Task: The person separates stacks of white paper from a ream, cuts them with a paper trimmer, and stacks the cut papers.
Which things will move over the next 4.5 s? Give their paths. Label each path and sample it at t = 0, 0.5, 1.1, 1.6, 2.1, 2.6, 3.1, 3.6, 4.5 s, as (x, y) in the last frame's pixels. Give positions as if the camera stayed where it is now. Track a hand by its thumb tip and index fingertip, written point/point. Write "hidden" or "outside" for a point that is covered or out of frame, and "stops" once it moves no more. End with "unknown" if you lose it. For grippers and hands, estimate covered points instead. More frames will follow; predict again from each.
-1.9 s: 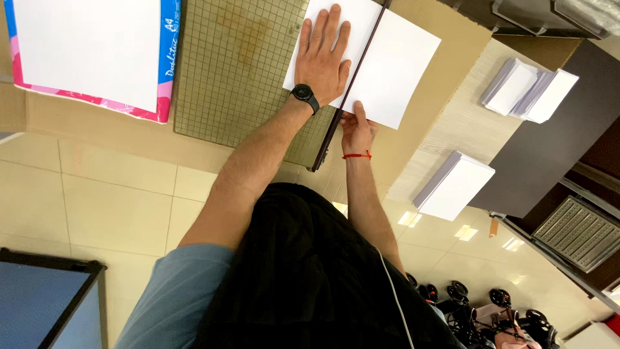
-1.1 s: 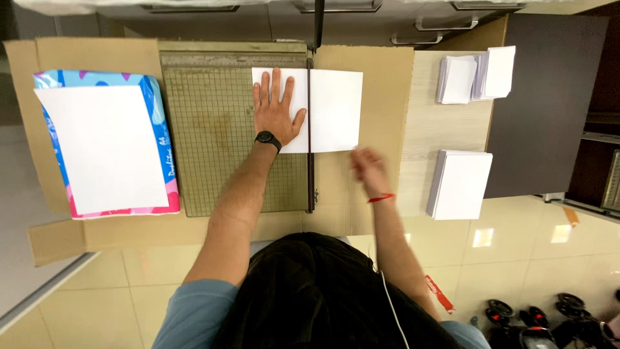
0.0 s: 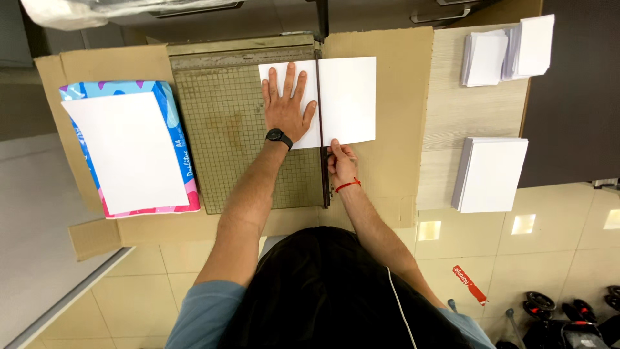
black paper trimmer blade arm: (323, 17) (323, 17) (323, 17) (323, 17) outside outside (301, 120) (323, 144) (334, 130)
left hand: (316, 101)/(304, 71) (315, 99)/(304, 68) (319, 103)/(307, 73) (313, 97)/(301, 65) (321, 86)/(310, 52) (318, 93)/(317, 63) (321, 116)/(318, 83) stops
right hand: (334, 138)/(333, 147) (336, 138)/(337, 146) (369, 140)/(365, 143) outside unknown

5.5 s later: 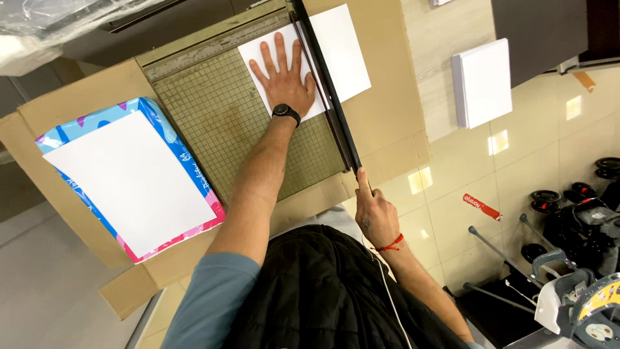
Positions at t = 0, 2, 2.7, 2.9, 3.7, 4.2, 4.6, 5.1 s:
black paper trimmer blade arm: (329, 92) outside outside stops
thin stack of white paper: (283, 74) (293, 69) (293, 69) (301, 68) (344, 50) stops
left hand: (309, 73)/(296, 39) (295, 110)/(268, 82) (299, 115)/(278, 92) (305, 112)/(286, 90) (317, 123)/(292, 96) (351, 105)/(335, 78) (363, 143)/(351, 119) (320, 172)/(303, 159)
right hand: (356, 193)/(360, 170) outside (346, 52)/(345, 55) (332, 69)/(332, 70) (366, 51)/(373, 56) (387, 112)/(388, 115) (382, 131)/(386, 133) (369, 130)/(360, 130)

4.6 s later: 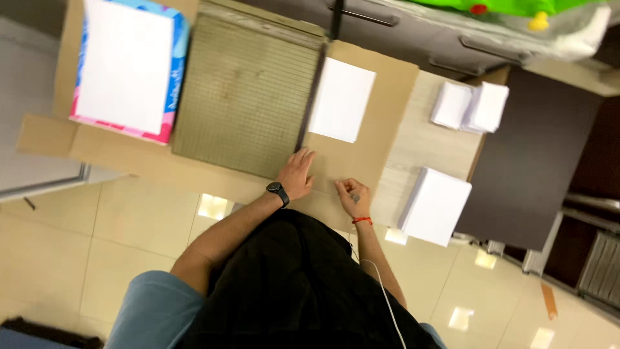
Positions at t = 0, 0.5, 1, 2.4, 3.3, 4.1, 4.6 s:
left hand: (312, 177)/(316, 151) (264, 173)/(260, 153) (184, 158)/(182, 143) (118, 126)/(100, 104) (112, 123)/(90, 102) (122, 100)/(119, 94) (123, 101)/(121, 94)
right hand: (335, 181)/(337, 186) (321, 167)/(314, 162) (215, 158)/(220, 156) (152, 125)/(146, 102) (141, 119)/(138, 102) (126, 112)/(141, 108) (127, 109)/(146, 108)

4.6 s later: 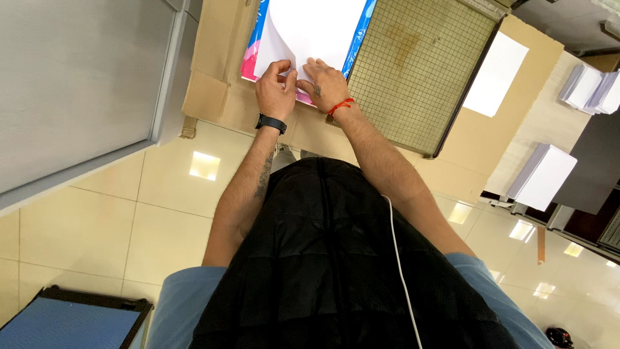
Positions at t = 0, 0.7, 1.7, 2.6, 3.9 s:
left hand: (294, 70)/(290, 62) (295, 71)/(288, 63) (292, 83)/(297, 64) (266, 87)/(257, 69) (280, 69)/(270, 62)

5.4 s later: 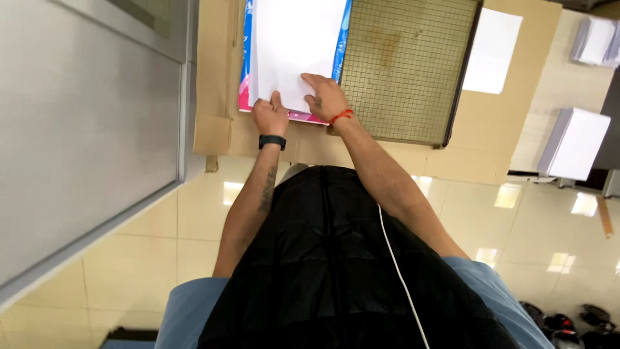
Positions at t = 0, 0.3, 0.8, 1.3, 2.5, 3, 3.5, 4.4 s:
thin stack of white paper: (296, 48) (357, 77) (422, 112) (417, 93) (460, 66) (463, 60) stops
left hand: (277, 96)/(277, 102) (297, 93)/(302, 89) (371, 104)/(378, 104) (377, 111)/(373, 105) (434, 89)/(441, 62) (448, 83)/(447, 56) stops
right hand: (309, 99)/(303, 77) (386, 88)/(401, 65) (470, 114)/(469, 112) (455, 119)/(454, 117) (488, 105)/(489, 104) (467, 91)/(467, 95) (467, 89)/(473, 101) (468, 88)/(471, 100)

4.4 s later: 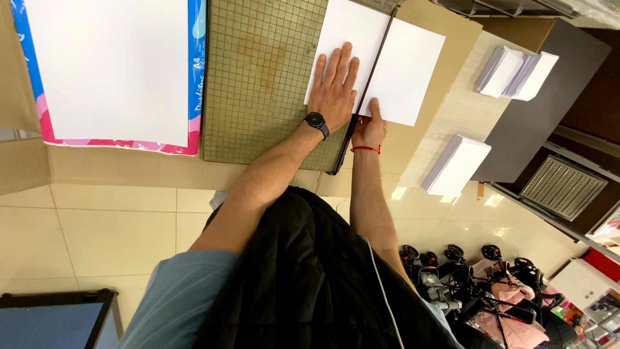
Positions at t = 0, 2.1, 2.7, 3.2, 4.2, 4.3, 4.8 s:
black paper trimmer blade arm: hidden outside outside outside (389, 112) (386, 105) (364, 90)
thin stack of white paper: (376, 61) (370, 61) (378, 63) (365, 64) (363, 62) (366, 62) (343, 63)
left hand: (355, 91)/(357, 56) (359, 73)/(372, 25) (372, 68)/(383, 20) (355, 75)/(370, 33) (359, 71)/(370, 33) (361, 72)/(373, 32) (363, 77)/(375, 35)
right hand: (374, 98)/(375, 112) outside unknown

